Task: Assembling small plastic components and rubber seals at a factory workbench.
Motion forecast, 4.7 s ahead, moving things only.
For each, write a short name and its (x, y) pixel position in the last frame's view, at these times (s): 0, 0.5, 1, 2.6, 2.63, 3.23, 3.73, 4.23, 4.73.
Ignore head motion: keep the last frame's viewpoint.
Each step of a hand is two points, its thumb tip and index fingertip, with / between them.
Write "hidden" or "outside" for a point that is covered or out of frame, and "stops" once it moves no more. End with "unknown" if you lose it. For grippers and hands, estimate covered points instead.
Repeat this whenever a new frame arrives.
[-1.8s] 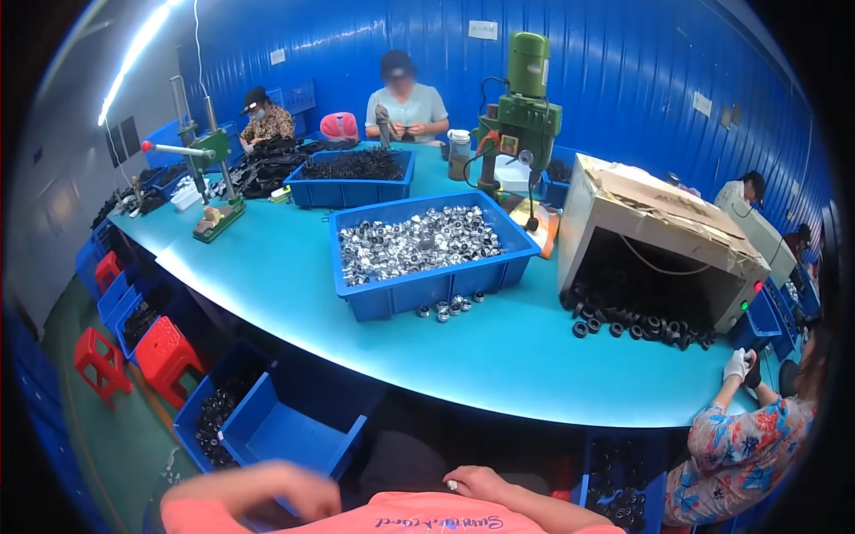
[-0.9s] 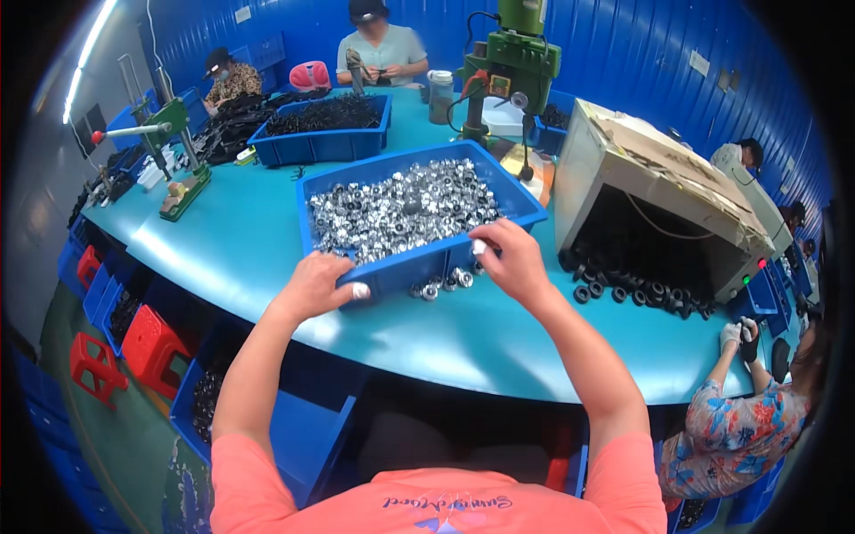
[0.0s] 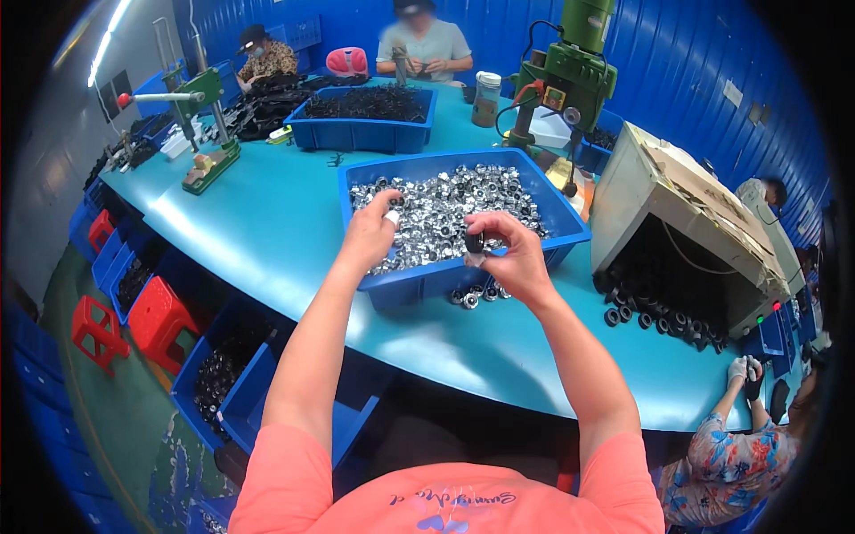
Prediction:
black rubber ring: (474, 242) (429, 312) hidden hidden hidden hidden hidden hidden hidden
handful of chrome hubs: hidden hidden (436, 237) (572, 284) (568, 285) (558, 291) (543, 298) stops
left hand: (389, 218)/(397, 198) (380, 212)/(386, 194) (415, 241)/(399, 220) (578, 277)/(565, 262) (574, 278)/(561, 263) (545, 290)/(548, 263) (533, 311)/(553, 291) (469, 239)/(476, 216) (401, 198)/(376, 181)
right hand: (469, 257)/(471, 233) (443, 310)/(414, 299) (458, 246)/(455, 225) (559, 318)/(572, 266) (555, 318)/(570, 267) (550, 317)/(570, 265) (562, 286)/(576, 256) (568, 290)/(571, 269) (505, 214)/(508, 180)

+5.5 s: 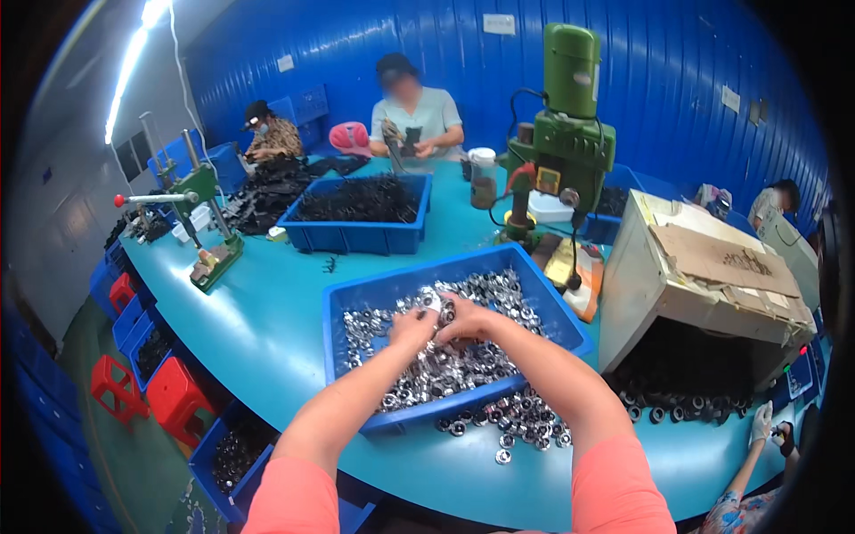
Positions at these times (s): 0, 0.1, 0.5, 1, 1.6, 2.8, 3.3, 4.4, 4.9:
handful of chrome hubs: (436, 308) (434, 304) (476, 295) (587, 358) (572, 393) hidden hidden hidden hidden
left hand: (431, 315)/(420, 312) (437, 307)/(427, 310) (472, 295)/(458, 297) (584, 354)/(558, 345) (571, 402)/(562, 377) (496, 412)/(498, 383) (481, 394)/(482, 376) (486, 388)/(491, 369) (481, 389)/(484, 371)
right hand: (438, 349)/(440, 302) (436, 344)/(438, 298) (460, 341)/(466, 286) (558, 405)/(569, 347) (553, 422)/(577, 378) (568, 350)/(569, 335) (559, 343)/(554, 334) (567, 370)/(562, 362) (632, 396)/(628, 384)

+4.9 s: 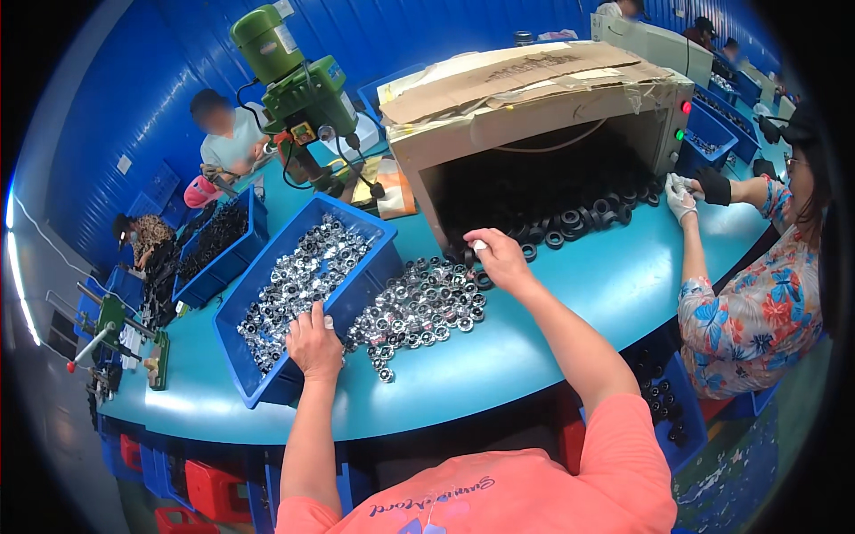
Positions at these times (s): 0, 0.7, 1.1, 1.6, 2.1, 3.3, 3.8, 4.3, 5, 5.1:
black rubber ring: hidden (450, 273) (435, 364) (422, 394) (430, 394) (433, 397) (442, 402) (436, 406) stops
chrome plastic hub: hidden hidden hidden hidden (481, 319) (460, 380) (450, 404) (437, 410) stops
left hand: (326, 318)/(318, 303) (414, 342)/(398, 313) (443, 382)/(425, 353) (431, 407)/(424, 379) (408, 396)/(435, 375) (416, 406)/(434, 380) (432, 412)/(444, 385) (435, 411)/(440, 391) (440, 413)/(444, 399) (440, 412)/(443, 398)
right hand: (473, 248)/(463, 240) (462, 281)/(459, 275) (451, 365)/(445, 361) (487, 336)/(485, 308) (486, 340)/(482, 318) (464, 394)/(464, 372) (458, 416)/(456, 398) (457, 416)/(455, 395) (454, 425)/(446, 404) (453, 425)/(445, 404)

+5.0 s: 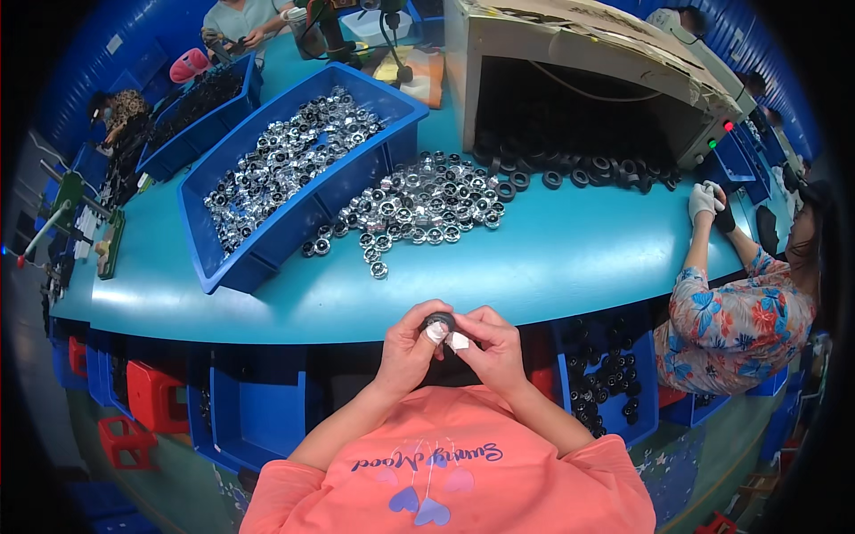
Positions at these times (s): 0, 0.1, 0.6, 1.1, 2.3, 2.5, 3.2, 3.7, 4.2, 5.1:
black rubber ring: (440, 324) (438, 325) (448, 326) (473, 310) (472, 307) (470, 308) (464, 317) (468, 312) (471, 318) (258, 390)
chrome plastic hub: (438, 328) (436, 329) (444, 326) (473, 313) (472, 306) (471, 307) (467, 319) (468, 312) (471, 318) (258, 390)
left hand: (441, 327)/(446, 310) (440, 324)/(446, 309) (444, 321)/(455, 307) (472, 332)/(473, 288) (477, 331)/(473, 287) (478, 330)/(473, 288) (462, 336)/(471, 297) (471, 331)/(470, 294) (445, 302)/(483, 316) (264, 401)/(249, 380)
right hand: (453, 343)/(449, 316) (451, 343)/(449, 316) (462, 334)/(458, 315) (474, 319)/(474, 302) (487, 305)/(476, 296) (489, 305)/(477, 295) (467, 321)/(468, 310) (492, 306)/(474, 301) (466, 337)/(468, 296) (514, 244)/(516, 221)

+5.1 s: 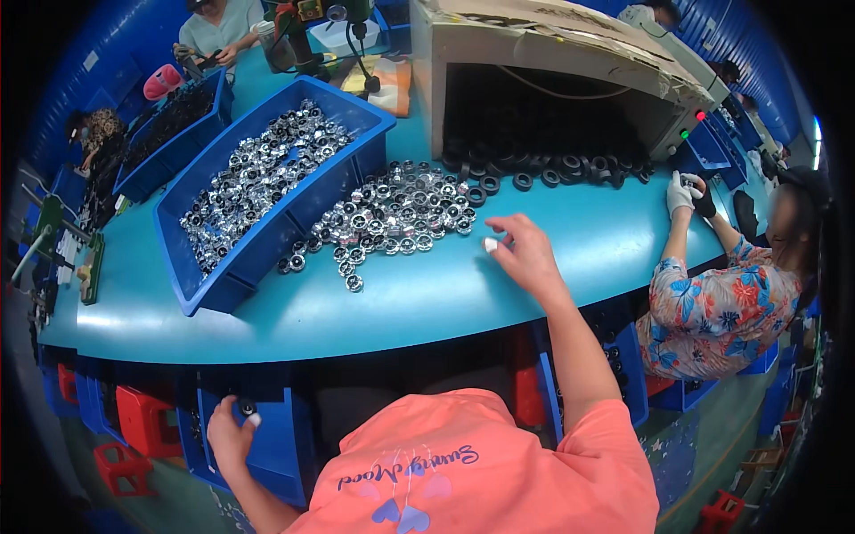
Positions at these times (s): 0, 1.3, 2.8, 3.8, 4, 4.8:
black rubber ring: (476, 196) (391, 331) (401, 333) (402, 334) (417, 333) (392, 329)
chrome plastic hub: hidden (452, 221) (433, 322) (400, 339) (410, 337) (387, 334)
left hand: (252, 418)/(236, 398) (392, 336)/(401, 303) (388, 331)/(403, 321) (410, 336)/(410, 314) (422, 336)/(424, 313) (402, 333)/(407, 315)
right hand: (488, 248)/(489, 224) (457, 256)/(456, 224) (436, 340)/(430, 312) (431, 344)/(428, 319) (433, 344)/(427, 326) (419, 339)/(411, 320)

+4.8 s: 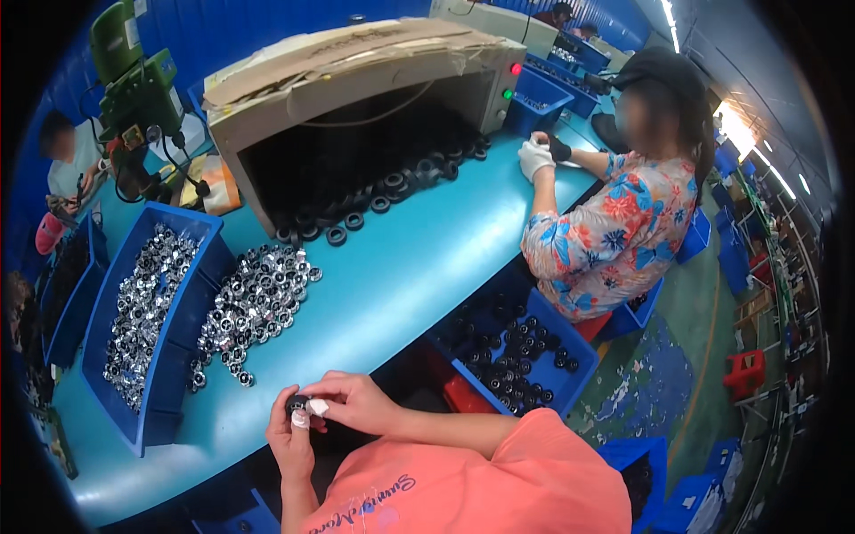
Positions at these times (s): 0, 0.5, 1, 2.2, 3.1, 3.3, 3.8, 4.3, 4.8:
black rubber ring: (298, 406) (321, 388) (321, 390) (217, 519) stops
chrome plastic hub: (299, 411) (317, 395) (317, 396) (217, 519) stops
black rubber ring: (335, 236) (335, 236) (335, 236) hidden (333, 264) (311, 289) (276, 409) (277, 407) (284, 403)
chrome plastic hub: hidden hidden hidden hidden hidden hidden (337, 288) (339, 316) (322, 392)
left hand: (297, 408)/(297, 391) (302, 403)/(296, 380) (304, 408)/(292, 380) (235, 479)/(223, 467) (324, 438)/(317, 425) (322, 433)/(313, 414) (277, 421)/(278, 386) (289, 420)/(276, 390) (269, 409)/(290, 398)
right hand: (311, 407)/(298, 395) (317, 398)/(304, 389) (318, 396)/(303, 387) (331, 268)/(325, 251) (343, 275)/(341, 263) (327, 304)/(321, 290) (337, 300)/(323, 281) (343, 329)/(332, 309) (326, 407)/(314, 389)

